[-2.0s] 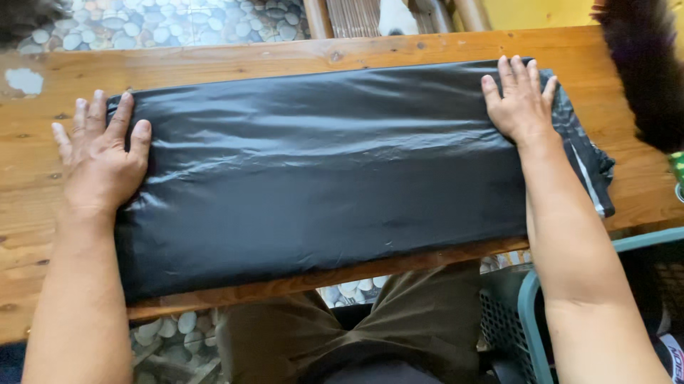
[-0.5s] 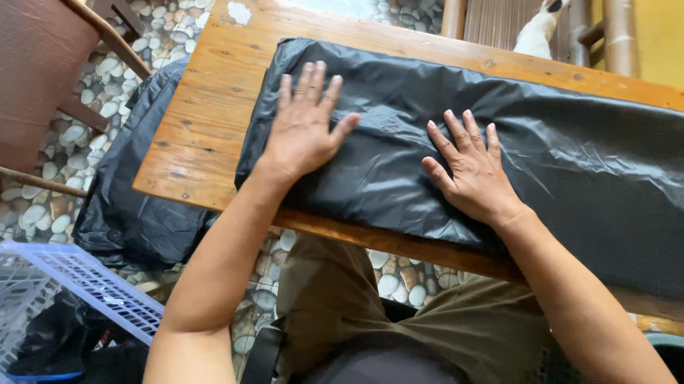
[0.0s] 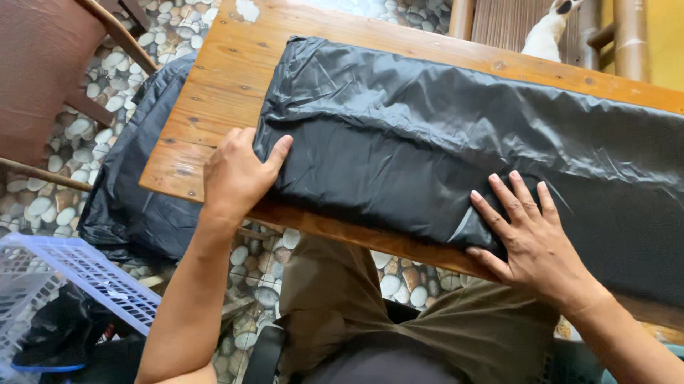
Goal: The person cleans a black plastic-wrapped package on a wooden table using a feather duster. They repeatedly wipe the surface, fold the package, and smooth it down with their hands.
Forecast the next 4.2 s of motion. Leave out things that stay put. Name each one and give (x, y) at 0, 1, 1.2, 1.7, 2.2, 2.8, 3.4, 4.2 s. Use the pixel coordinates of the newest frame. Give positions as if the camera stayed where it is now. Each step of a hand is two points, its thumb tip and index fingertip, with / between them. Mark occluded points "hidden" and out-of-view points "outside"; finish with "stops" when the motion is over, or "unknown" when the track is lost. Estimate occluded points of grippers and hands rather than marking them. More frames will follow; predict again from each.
black plastic-wrapped package: (481, 162) (510, 136) stops
feather duster with green handle: hidden hidden hidden (315, 190) (340, 160) (390, 113) (470, 81) (468, 79)
left hand: (290, 146)/(258, 158) (289, 113)/(280, 79) (288, 114)/(282, 84) (275, 100)/(270, 80) (269, 97)/(265, 80) (275, 85)/(266, 80) outside/(278, 20) (302, 10)/(299, 6)

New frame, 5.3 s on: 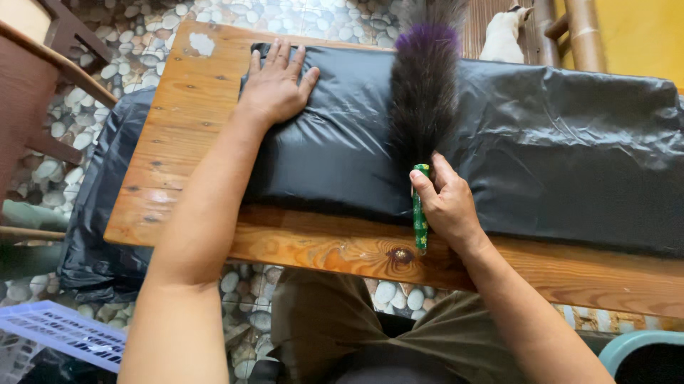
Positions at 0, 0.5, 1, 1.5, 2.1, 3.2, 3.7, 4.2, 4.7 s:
black plastic-wrapped package: (470, 144) (470, 144) (470, 144) (470, 144) (470, 144) (468, 156) (464, 149) (459, 159) (458, 162)
feather duster with green handle: (423, 101) (430, 120) (288, 204) outside (297, 221) outside outside stops
left hand: (319, 76)/(303, 53) (292, 88)/(279, 57) (261, 110)/(263, 75) (281, 116)/(265, 90) (224, 92)/(217, 60) (258, 102)/(227, 90) (261, 108)/(234, 132) (262, 114)/(246, 122) (258, 115)/(256, 121)
right hand: (416, 179)/(424, 183) (418, 173)/(424, 181) (324, 296)/(322, 241) (644, 301)/(658, 271) (341, 319)/(329, 266) outside outside (673, 186)/outside (671, 171)/(679, 187)

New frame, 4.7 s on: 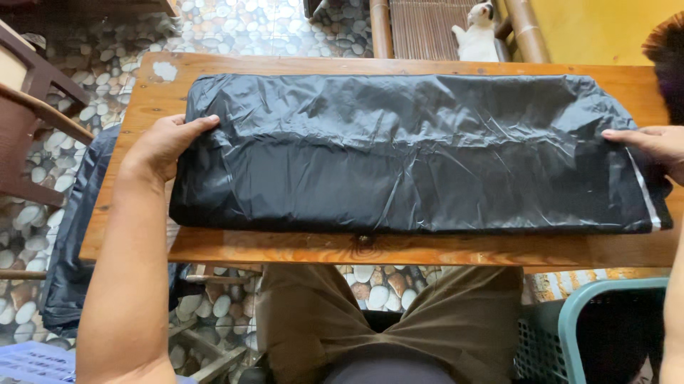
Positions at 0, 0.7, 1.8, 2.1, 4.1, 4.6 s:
feather duster with green handle: (673, 75) (673, 75) (673, 75) (673, 75) (654, 121) (279, 198)
left hand: (220, 124)/(219, 132) (213, 128)/(211, 129) (194, 160)/(218, 169) (179, 134)/(189, 105) (172, 136)/(168, 122) (208, 190)/(184, 169)
right hand: (602, 137)/(612, 151) (594, 146)/(597, 146) (609, 182)/(602, 167) (660, 124)/(654, 105) (639, 149)/(627, 149) (322, 273)/(332, 231)

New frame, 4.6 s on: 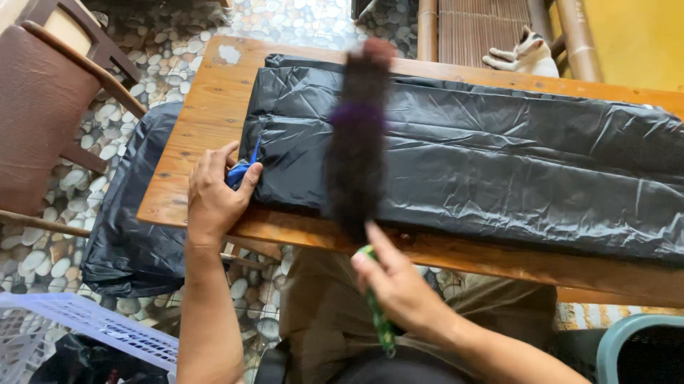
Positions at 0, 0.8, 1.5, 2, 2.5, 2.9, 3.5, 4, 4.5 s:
feather duster with green handle: (356, 181) (490, 196) (406, 204) (599, 207) (609, 179) outside outside outside outside
left hand: (258, 173)/(238, 151) (255, 180)/(249, 166) (277, 176)/(265, 143) (306, 190)/(296, 159) (307, 189)/(295, 159) (311, 180)/(293, 153) (465, 131)/(464, 92) (469, 128)/(462, 102) (485, 141)/(489, 144)
right hand: (360, 265)/(371, 227) (499, 272)/(508, 249) (430, 309)/(424, 268) (535, 279)/(523, 283) (584, 249)/(596, 238) outside (630, 206)/(637, 203) (632, 207)/(635, 203) (672, 209)/(671, 205)

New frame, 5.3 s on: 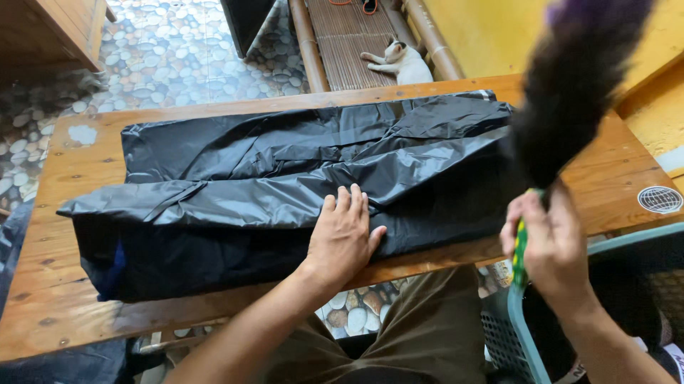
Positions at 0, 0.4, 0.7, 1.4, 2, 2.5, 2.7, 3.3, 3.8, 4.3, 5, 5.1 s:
black plastic-wrapped package: (326, 187) (329, 190) (332, 188) (331, 187) (338, 184) (337, 183) (340, 183) (343, 179) (343, 172) stops
feather duster with green handle: (556, 117) (502, 182) (434, 161) (496, 148) (576, 114) (567, 111) stops
left hand: (386, 234)/(365, 198) (385, 239)/(365, 200) (384, 237)/(362, 199) (388, 236)/(365, 197) (320, 189)/(312, 178) (256, 149)/(253, 116) (261, 153)/(249, 127) (210, 140)/(195, 130) (191, 133)/(186, 141) (204, 138)/(192, 137) (290, 160)/(274, 133) (289, 161)/(272, 134)
right hand: (528, 200)/(523, 211) (527, 233)/(526, 223) (464, 243)/(467, 201) (524, 201)/(529, 174) (588, 174)/(606, 158) (527, 142)/(539, 116) (467, 152)/(466, 125) (471, 123)/(466, 101) (459, 99)/(461, 97) (416, 118)/(418, 96) (408, 138)/(405, 118) (433, 129)/(433, 110)

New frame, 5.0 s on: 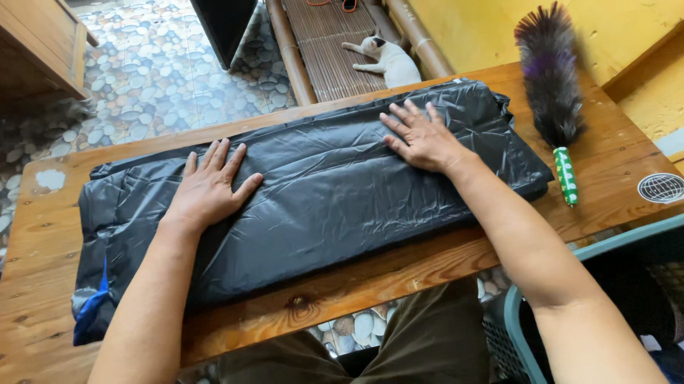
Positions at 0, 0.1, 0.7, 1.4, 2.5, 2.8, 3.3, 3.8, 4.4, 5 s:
black plastic-wrapped package: (321, 197) (321, 197) (321, 197) (321, 197) (321, 197) (321, 197) (300, 188) (284, 174) (289, 175) (309, 153)
left hand: (262, 182)/(245, 155) (262, 183)/(244, 155) (175, 200)/(151, 172) (149, 210)/(130, 180) (206, 242)/(206, 230) (199, 239)/(202, 228) (88, 280)/(96, 253) (99, 295)/(93, 263) (105, 236)/(78, 278) (85, 214)/(78, 252)
right hand: (386, 144)/(381, 124) (411, 133)/(410, 112) (454, 121)/(454, 102) (447, 117)/(463, 74) (356, 282)/(318, 234) (365, 259)/(322, 236) (365, 231)/(324, 228) (340, 209)/(332, 206) (337, 177)/(347, 175) (447, 81)/(456, 67)

